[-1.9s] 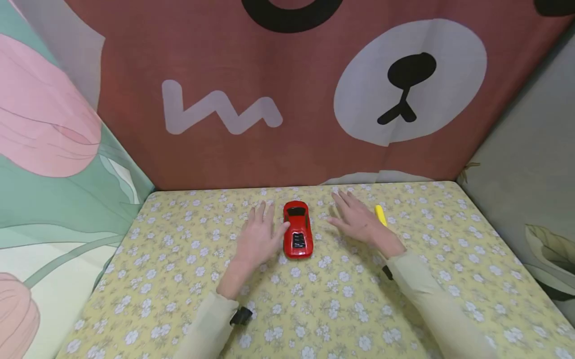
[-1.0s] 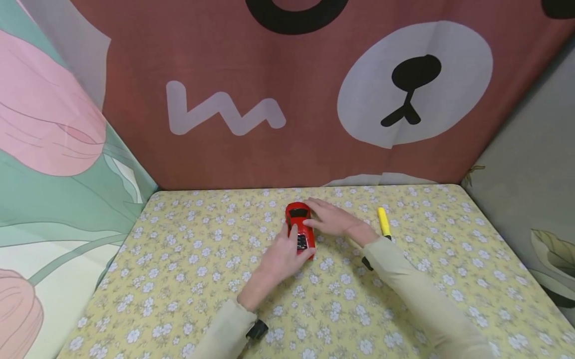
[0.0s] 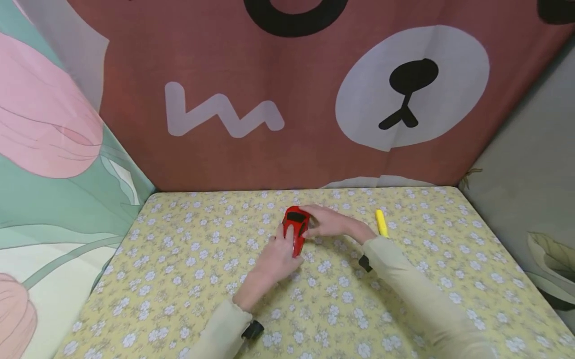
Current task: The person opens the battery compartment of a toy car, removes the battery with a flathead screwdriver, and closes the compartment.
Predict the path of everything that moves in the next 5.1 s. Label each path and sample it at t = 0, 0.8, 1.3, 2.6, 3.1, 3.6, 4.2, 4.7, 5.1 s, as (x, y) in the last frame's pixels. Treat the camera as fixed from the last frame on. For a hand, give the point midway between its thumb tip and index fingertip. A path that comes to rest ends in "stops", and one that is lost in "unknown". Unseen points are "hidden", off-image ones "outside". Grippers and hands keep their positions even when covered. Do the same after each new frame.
red toy car: (296, 229) (296, 231) (298, 226) (305, 224) (307, 226) (309, 227) (309, 228) (307, 225) (306, 224)
left hand: (298, 242) (294, 241) (296, 230) (284, 211) (287, 213) stops
right hand: (301, 222) (310, 222) (316, 214) (322, 212) (325, 214) (327, 216) (327, 217) (335, 207) (330, 224)

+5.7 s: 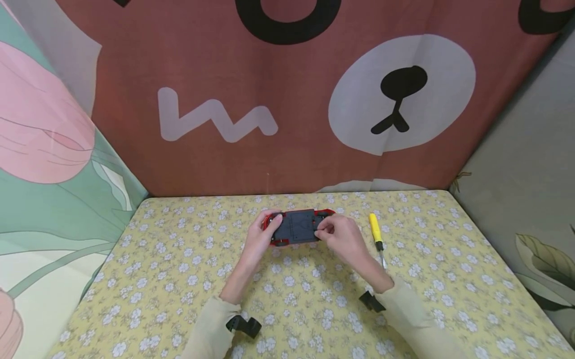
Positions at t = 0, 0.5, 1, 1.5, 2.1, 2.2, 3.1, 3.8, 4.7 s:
black battery cover: (301, 225) (303, 227) (303, 226) (308, 228) (343, 217) (348, 217) (350, 237) stops
right hand: (319, 235) (321, 236) (319, 233) (313, 220) (348, 207) (353, 206) (355, 230) (358, 231) (377, 227)

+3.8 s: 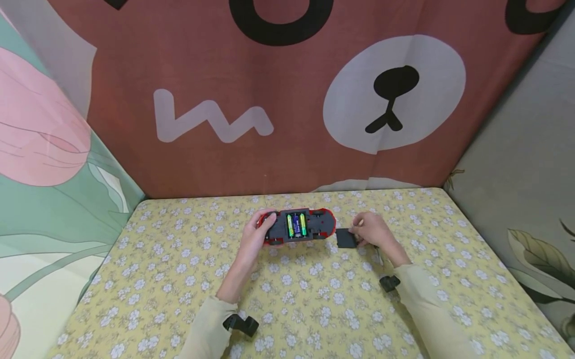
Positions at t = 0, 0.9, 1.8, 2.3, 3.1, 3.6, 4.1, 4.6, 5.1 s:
yellow-handled screwdriver: (378, 253) (373, 233) (377, 190) (361, 176) (326, 187) (322, 188) (315, 191) (319, 187) (325, 185)
right hand: (355, 229) (373, 225) (380, 181) (366, 167) (329, 180) (323, 185) (312, 191) (317, 183) (325, 179)

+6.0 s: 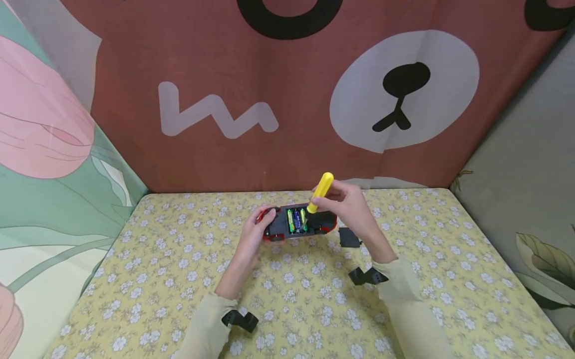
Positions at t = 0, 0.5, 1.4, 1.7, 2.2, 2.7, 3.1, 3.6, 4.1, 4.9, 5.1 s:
yellow-handled screwdriver: (319, 195) (314, 204) (314, 230) (315, 237) (315, 247) (327, 206) (332, 197) (333, 193) (332, 190) stops
right hand: (314, 197) (310, 209) (309, 239) (309, 247) (314, 249) (321, 212) (325, 201) (327, 197) (330, 191) stops

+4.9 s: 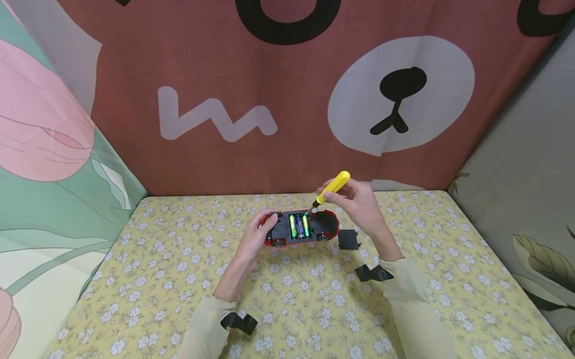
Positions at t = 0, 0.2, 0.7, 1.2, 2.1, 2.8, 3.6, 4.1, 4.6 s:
yellow-handled screwdriver: (329, 190) (329, 191) (329, 190) (330, 191) (337, 188) (359, 184) (381, 203) (384, 226) (385, 235)
right hand: (326, 191) (325, 192) (325, 191) (326, 192) (337, 179) (361, 175) (383, 192) (387, 213) (387, 225)

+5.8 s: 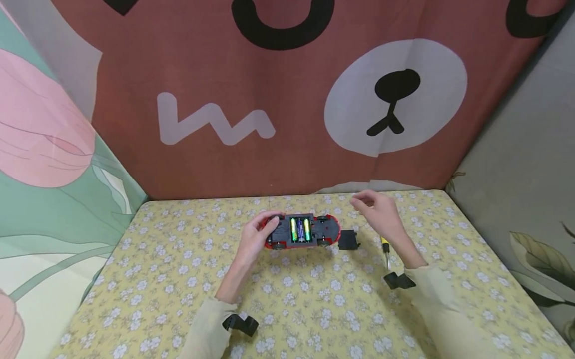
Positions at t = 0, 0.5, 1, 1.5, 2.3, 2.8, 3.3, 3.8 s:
green and yellow battery: (294, 230) (294, 230) (294, 229) (294, 230) (296, 232) (296, 229) (297, 227) (303, 221)
right hand: (355, 200) (316, 206) (300, 221) (296, 225) (299, 222) (300, 222) (297, 220) (304, 211)

